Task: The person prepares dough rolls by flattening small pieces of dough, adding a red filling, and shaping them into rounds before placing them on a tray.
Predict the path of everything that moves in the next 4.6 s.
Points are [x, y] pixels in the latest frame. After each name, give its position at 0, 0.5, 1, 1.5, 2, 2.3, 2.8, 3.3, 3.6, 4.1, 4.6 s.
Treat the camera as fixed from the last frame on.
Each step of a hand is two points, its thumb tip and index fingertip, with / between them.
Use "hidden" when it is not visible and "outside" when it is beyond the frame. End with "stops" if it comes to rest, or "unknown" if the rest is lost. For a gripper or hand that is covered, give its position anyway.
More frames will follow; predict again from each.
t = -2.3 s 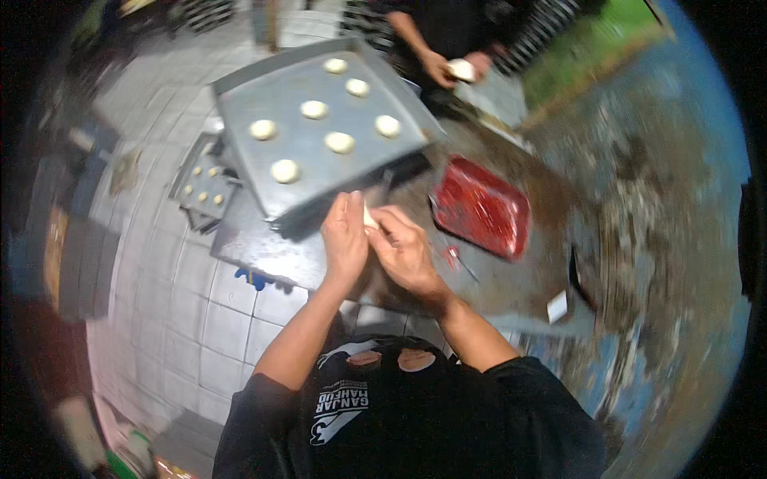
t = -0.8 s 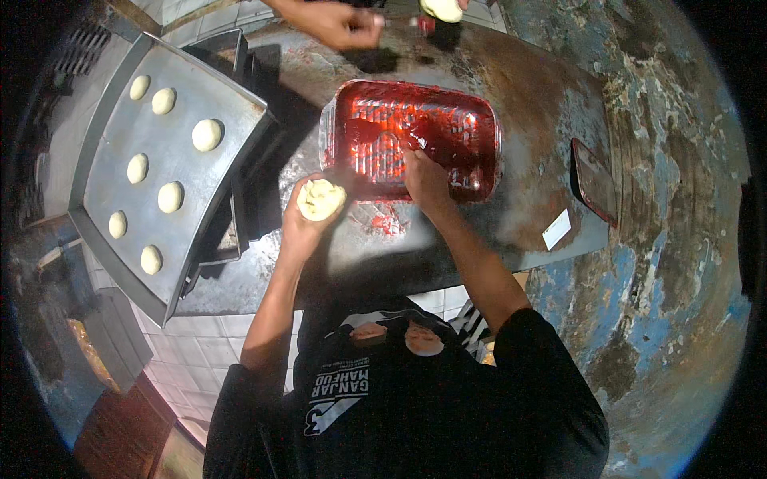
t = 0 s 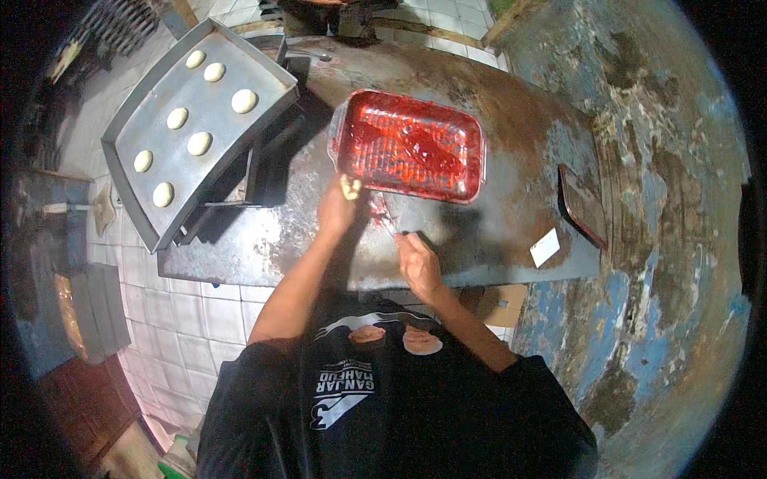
metal spoon: [389, 224] [376, 243] stops
pale dough ball: [350, 187] [396, 250] [414, 277] [342, 295] [222, 251] [149, 203] [138, 165] [131, 134] [131, 134] [131, 134] [127, 145]
left hand: [355, 187]/[347, 180] [418, 272]/[406, 243] [447, 302]/[443, 288] [370, 318]/[359, 281] [172, 272]/[194, 223] [112, 222]/[121, 203] [148, 308]/[148, 303] [150, 293]/[150, 285] [147, 232]/[159, 224] [145, 211]/[155, 213] [152, 218]/[163, 216]
right hand: [397, 247]/[395, 239] [426, 273]/[434, 248] [442, 290]/[453, 266] [381, 318]/[379, 284] [196, 287]/[200, 259] [119, 194]/[127, 199] [139, 141]/[136, 126] [143, 109]/[146, 105] [250, 279]/[256, 273] [401, 173]/[397, 158] [366, 151]/[369, 132]

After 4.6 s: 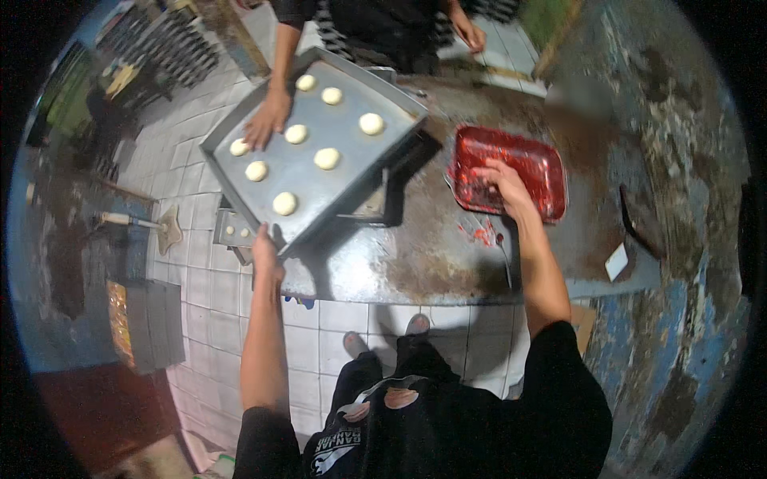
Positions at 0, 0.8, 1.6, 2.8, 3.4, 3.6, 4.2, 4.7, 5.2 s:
metal spoon: [505, 256] [505, 256] [505, 256] [505, 256] [505, 256] [505, 256] [505, 256] [505, 256] [536, 229]
metal baking tray of shaped rolls: [309, 144] [297, 137] [180, 227] [245, 201] [235, 214] stops
pale dough ball: [240, 146] [237, 136] [147, 233] [221, 199] stops
pale dough ball: hidden hidden [300, 149] [300, 149] [346, 154] [315, 178] [335, 307] [407, 344] [460, 296]
left hand: [263, 223]/[272, 224] [269, 221]/[267, 217] [174, 292]/[176, 289] [231, 252]/[233, 250] [211, 236]/[213, 228] [256, 229]/[256, 217] [318, 286]/[337, 291] [425, 348]/[418, 322] [472, 303]/[452, 272]
right hand: [485, 176]/[483, 160] [274, 180]/[270, 161] [245, 266]/[243, 255] [254, 276]/[260, 273] [349, 149]/[360, 148] [313, 185]/[320, 179] [338, 310]/[337, 295] [451, 295]/[450, 290] [529, 241]/[525, 237]

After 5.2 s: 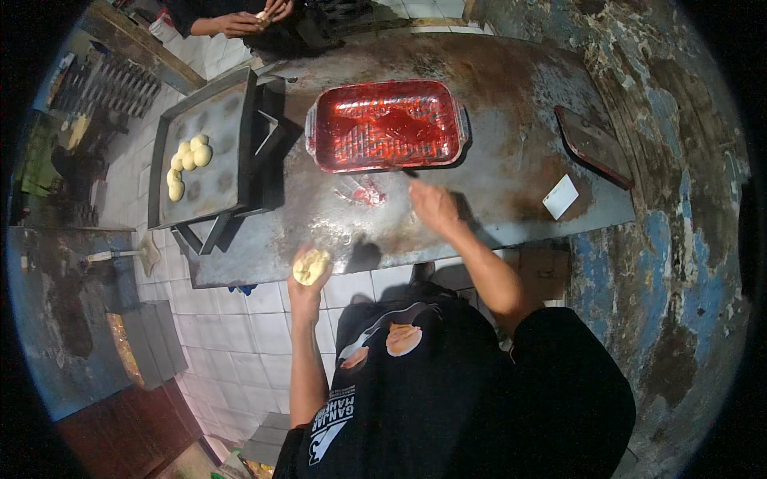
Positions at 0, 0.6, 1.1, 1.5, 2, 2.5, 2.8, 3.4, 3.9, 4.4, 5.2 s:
metal spoon: [407, 176] [412, 149] [357, 159] [385, 219] stops
pale dough ball: [310, 266] [324, 184] [363, 156] [369, 194] [363, 242] [327, 282] [291, 289] [223, 170] [221, 174] stops
pale dough ball: [176, 190] [176, 190] [176, 190] [176, 190] [176, 190] [176, 190] [176, 190] [176, 190] [176, 190] [179, 206] [361, 267]
left hand: [330, 270]/[308, 242] [338, 188]/[329, 175] [365, 155]/[352, 147] [385, 206]/[369, 180] [375, 233]/[373, 217] [341, 273]/[326, 248] [302, 281]/[305, 262] [196, 244]/[196, 230] [192, 269]/[193, 259] [180, 260]/[181, 252] [358, 271]/[351, 252]
right hand: [412, 190]/[412, 187] [423, 156]/[427, 162] [377, 187]/[376, 175] [380, 187]/[381, 167] [387, 239]/[386, 216] [345, 267]/[329, 228] [299, 281]/[288, 258] [216, 181]/[219, 165] [220, 180]/[221, 164] [181, 214]/[189, 208] [357, 270]/[355, 262]

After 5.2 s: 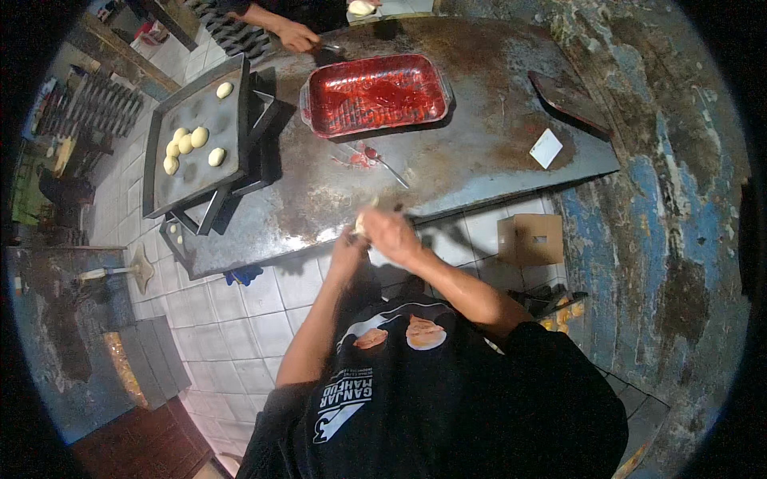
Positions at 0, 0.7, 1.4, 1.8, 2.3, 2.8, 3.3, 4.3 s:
metal spoon: [386, 166] [393, 130] [362, 114] [387, 149] [385, 159] stops
pale dough ball: [362, 224] [322, 143] [343, 115] [352, 143] [392, 172] [381, 224] [295, 243] [180, 203]
left hand: [360, 231]/[349, 216] [337, 155]/[327, 131] [356, 124]/[337, 109] [363, 151]/[357, 135] [411, 173]/[405, 170] [405, 216]/[396, 200] [299, 227]/[309, 207] [174, 204]/[177, 190]
right hand: [359, 223]/[356, 217] [403, 137]/[401, 136] [371, 121]/[371, 119] [397, 156]/[395, 146] [414, 176]/[419, 145] [393, 220]/[385, 179] [304, 224]/[293, 199] [185, 187]/[184, 194]

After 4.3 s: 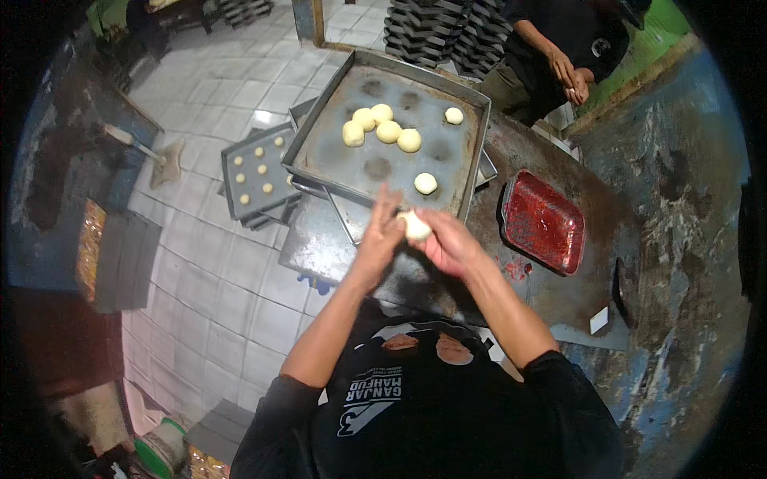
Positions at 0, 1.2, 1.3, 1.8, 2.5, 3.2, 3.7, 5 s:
metal spoon: [530, 281] [530, 281] [530, 281] [530, 281] [516, 272] [531, 248] [531, 284] [531, 292]
pale dough ball: [413, 225] [374, 169] stops
pale dough ball: [352, 134] [371, 190] [422, 240] [516, 341] [509, 281] [513, 234] [521, 260] [534, 358]
left hand: [402, 216]/[388, 189] [348, 221]/[357, 208] [404, 229]/[423, 231] [515, 320]/[512, 313] [518, 297]/[517, 276] [519, 242]/[517, 225] [530, 268]/[529, 255] [545, 365]/[540, 353]
right hand: [422, 207]/[406, 208] [375, 198]/[373, 175] [425, 254]/[432, 234] [531, 344]/[532, 333] [517, 289]/[515, 288] [541, 254]/[535, 256] [532, 299]/[535, 290] [549, 366]/[558, 351]

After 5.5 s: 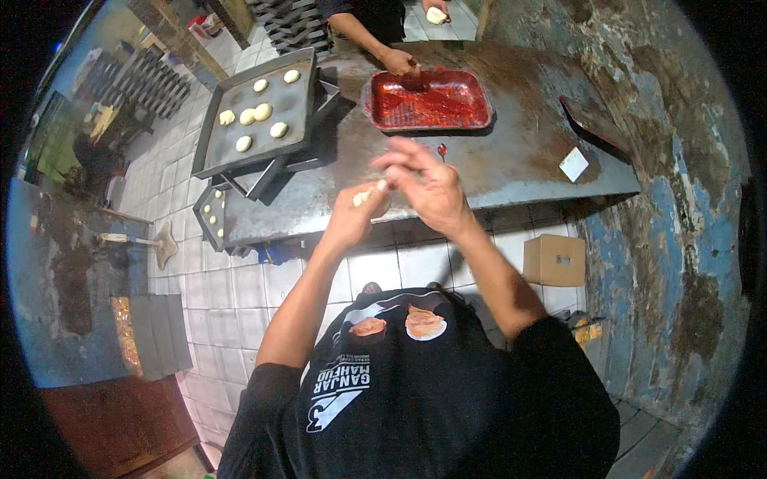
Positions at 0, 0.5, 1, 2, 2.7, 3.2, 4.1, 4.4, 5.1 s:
metal spoon: [442, 153] [442, 153] [442, 153] [442, 153] [442, 153] [442, 153] [442, 128] [441, 117] [434, 149]
pale dough ball: [363, 196] [338, 200] [315, 203] hidden [222, 147] stops
pale dough ball: [262, 111] [262, 111] [262, 111] [262, 111] [255, 137] [342, 163] [375, 129] [380, 105] [395, 123]
left hand: [389, 192]/[393, 183] [310, 171]/[349, 150] [295, 183]/[324, 167] [200, 237]/[201, 233] [244, 143]/[250, 139] [336, 143]/[350, 151] [386, 142]/[384, 132] [389, 116]/[385, 105] [403, 128]/[397, 124]
right hand: [381, 196]/[375, 172] [317, 205]/[320, 199] [295, 196]/[295, 187] [225, 159]/[221, 144] [267, 138]/[276, 135] [345, 163]/[348, 157] [443, 139]/[444, 140] [445, 123]/[445, 126] [438, 168]/[438, 160]

